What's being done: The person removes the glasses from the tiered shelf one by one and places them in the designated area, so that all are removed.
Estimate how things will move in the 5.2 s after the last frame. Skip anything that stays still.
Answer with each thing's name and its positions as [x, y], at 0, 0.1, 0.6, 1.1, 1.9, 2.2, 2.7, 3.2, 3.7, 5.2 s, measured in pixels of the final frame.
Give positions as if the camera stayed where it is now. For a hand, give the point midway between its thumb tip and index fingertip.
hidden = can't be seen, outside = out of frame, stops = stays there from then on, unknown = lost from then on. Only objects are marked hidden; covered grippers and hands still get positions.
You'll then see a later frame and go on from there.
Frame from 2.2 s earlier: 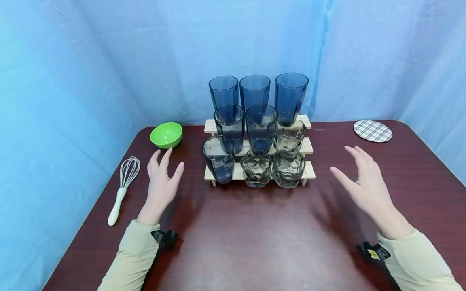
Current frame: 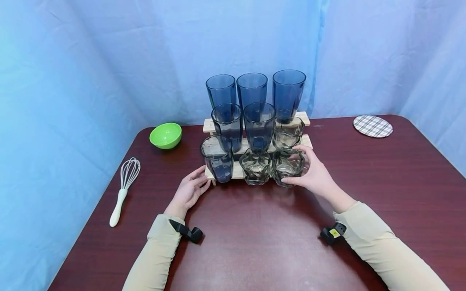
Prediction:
short smoky textured glass: [290, 167] [290, 168] [298, 171] [320, 168] [362, 154] [379, 148] [393, 147] [404, 148] [410, 151] [414, 153]
right hand: [290, 162] [289, 163] [298, 168] [321, 166] [365, 150] [380, 145] [392, 143] [408, 141] [416, 144] [425, 143]

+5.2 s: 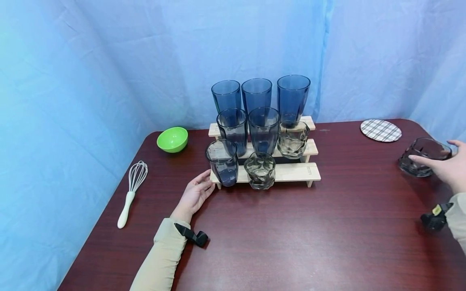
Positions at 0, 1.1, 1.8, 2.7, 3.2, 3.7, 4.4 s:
right hand: [436, 147] [415, 134] [371, 144] [326, 159] [300, 165] [281, 168] [268, 167]

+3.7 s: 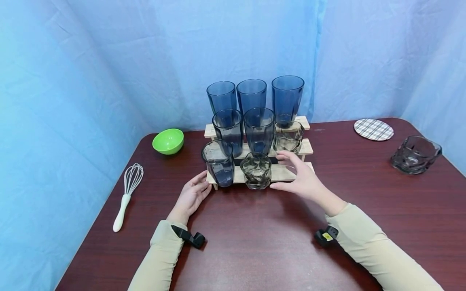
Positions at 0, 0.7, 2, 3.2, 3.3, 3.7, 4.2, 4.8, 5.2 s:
short smoky textured glass: [256, 171] [256, 171] [257, 170] [257, 171] [257, 172] [261, 174] [263, 175] [271, 174] [277, 170]
right hand: [277, 168] [264, 167] [259, 167] [258, 169] [258, 170] [261, 171] [264, 172] [270, 169] [278, 165]

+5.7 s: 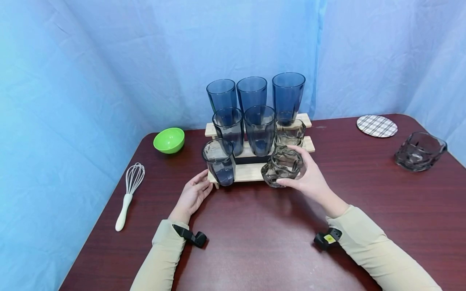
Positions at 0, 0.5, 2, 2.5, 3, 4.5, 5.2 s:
short smoky textured glass: [282, 167] [300, 166] [369, 162] [384, 161] [388, 161] [385, 157] [385, 158]
right hand: [286, 162] [303, 162] [372, 155] [385, 152] [392, 151] stops

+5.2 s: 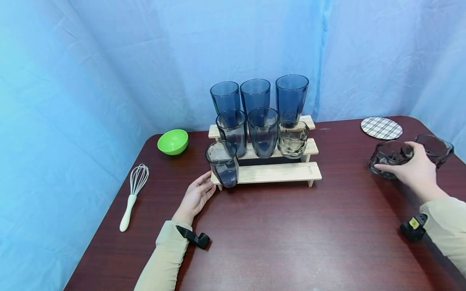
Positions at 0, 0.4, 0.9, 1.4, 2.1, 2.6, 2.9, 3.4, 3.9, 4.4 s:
right hand: [395, 153] [397, 152] [403, 151] [407, 146] [370, 149] [341, 157] [324, 162] [294, 167] [268, 169] [249, 166]

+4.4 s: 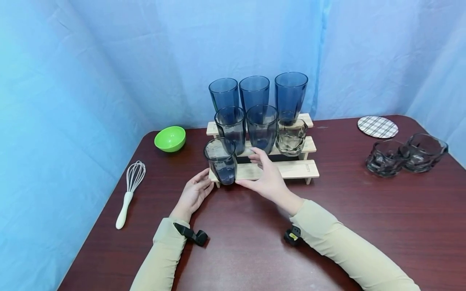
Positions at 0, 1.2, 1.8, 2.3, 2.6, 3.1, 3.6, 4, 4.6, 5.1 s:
tall gray-blue glass: [221, 161] [221, 160] [222, 159] [223, 162] [227, 164] [238, 167] [254, 167] [272, 166] [303, 166] [323, 163]
right hand: [247, 163] [229, 158] [230, 157] [231, 160] [234, 162] [245, 164] [260, 165] [279, 163] [308, 163] [327, 160]

